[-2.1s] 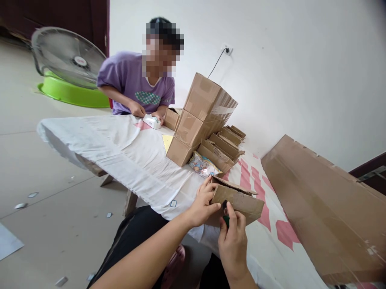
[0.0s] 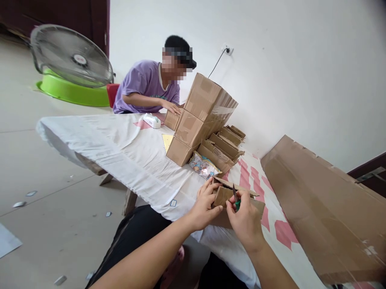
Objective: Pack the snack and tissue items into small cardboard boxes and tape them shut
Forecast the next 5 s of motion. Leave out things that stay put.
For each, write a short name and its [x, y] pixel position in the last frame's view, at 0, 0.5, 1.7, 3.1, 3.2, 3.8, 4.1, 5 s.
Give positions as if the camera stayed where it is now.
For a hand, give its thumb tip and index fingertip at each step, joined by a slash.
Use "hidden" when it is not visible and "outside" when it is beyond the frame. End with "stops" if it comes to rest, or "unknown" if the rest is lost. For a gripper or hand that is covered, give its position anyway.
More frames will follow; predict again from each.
green utility knife: [237, 202] [244, 202] [243, 211] [250, 203] [249, 202] [240, 203] [244, 202] [283, 212]
right hand: [233, 200]/[233, 196] [236, 197]/[239, 194] [233, 207]/[237, 194] [230, 204]/[226, 203] [228, 204]/[228, 208] [234, 199]/[230, 199] [231, 200]/[228, 202] [276, 205]/[276, 209]

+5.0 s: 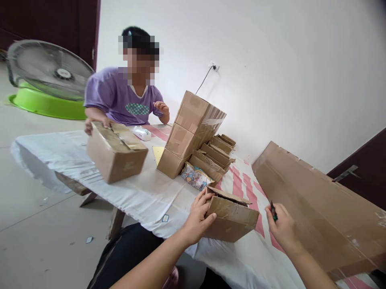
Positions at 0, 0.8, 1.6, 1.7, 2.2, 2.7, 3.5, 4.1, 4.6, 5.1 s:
small cardboard box with torn inner flaps: [230, 216] [225, 225] [222, 224] [221, 222] [225, 219] [221, 208] [223, 208] [224, 209] [213, 197] [217, 186]
green utility knife: [274, 215] [276, 274] stops
green and white tissue pack: hidden hidden hidden hidden [225, 215] [259, 181] [262, 230] [244, 222] [242, 222] [240, 223]
left hand: [218, 213]/[222, 203] [227, 244]/[233, 248] [225, 243]/[233, 245] [226, 241]/[235, 241] [224, 232]/[229, 237] [222, 207]/[226, 195] [210, 287]/[225, 269] [217, 218]/[228, 208] [208, 197]/[216, 190] [210, 188]/[219, 183]

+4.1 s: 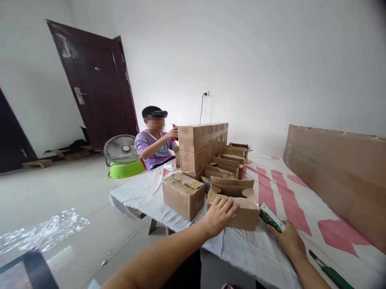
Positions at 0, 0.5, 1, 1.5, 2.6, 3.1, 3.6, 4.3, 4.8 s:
small cardboard box with torn inner flaps: [234, 206] [225, 199] [228, 188] [228, 186] [224, 177] [226, 173] stops
green and white tissue pack: [271, 218] [269, 220] [268, 222] [268, 221] [269, 228] [267, 228] [265, 228] [213, 183] [214, 183]
left hand: [232, 216]/[239, 204] [223, 200]/[229, 192] [224, 192]/[232, 185] [222, 187]/[227, 182] [221, 176]/[223, 171] [222, 172]/[225, 167] [257, 200]/[257, 185] [219, 189]/[220, 184] [223, 192]/[221, 185]

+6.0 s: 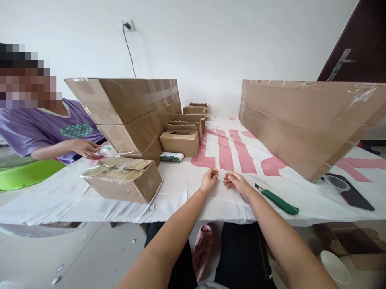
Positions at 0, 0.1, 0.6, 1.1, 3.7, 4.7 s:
left hand: [216, 175]/[218, 172] [216, 177]/[218, 172] [222, 188]/[225, 181] [222, 194]/[228, 192] [224, 196]/[227, 197] [225, 201]/[229, 198]
right hand: [226, 175]/[225, 175] [223, 177]/[222, 177] [222, 181]/[224, 183] [263, 210]/[268, 216] [287, 270]/[289, 272] [287, 241]/[286, 241]

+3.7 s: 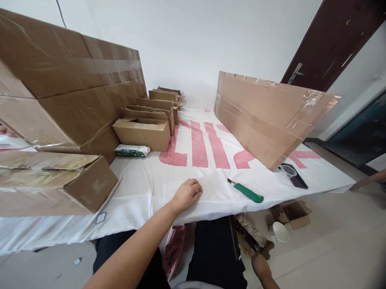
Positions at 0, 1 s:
right hand: [251, 245]/[252, 247] [253, 224]/[252, 223]

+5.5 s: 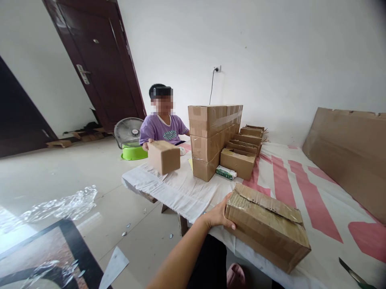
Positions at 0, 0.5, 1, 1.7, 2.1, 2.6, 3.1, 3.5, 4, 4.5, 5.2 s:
green utility knife: [362, 282] [362, 282] [330, 247] [291, 206] [261, 199] [304, 220] [315, 220] [280, 208] [326, 225] [321, 252] hidden
small cardboard box with taped top: [267, 226] [267, 226] [263, 223] [263, 223] [262, 225] [261, 223] [261, 222] [260, 222] [261, 221] [261, 221] [254, 220]

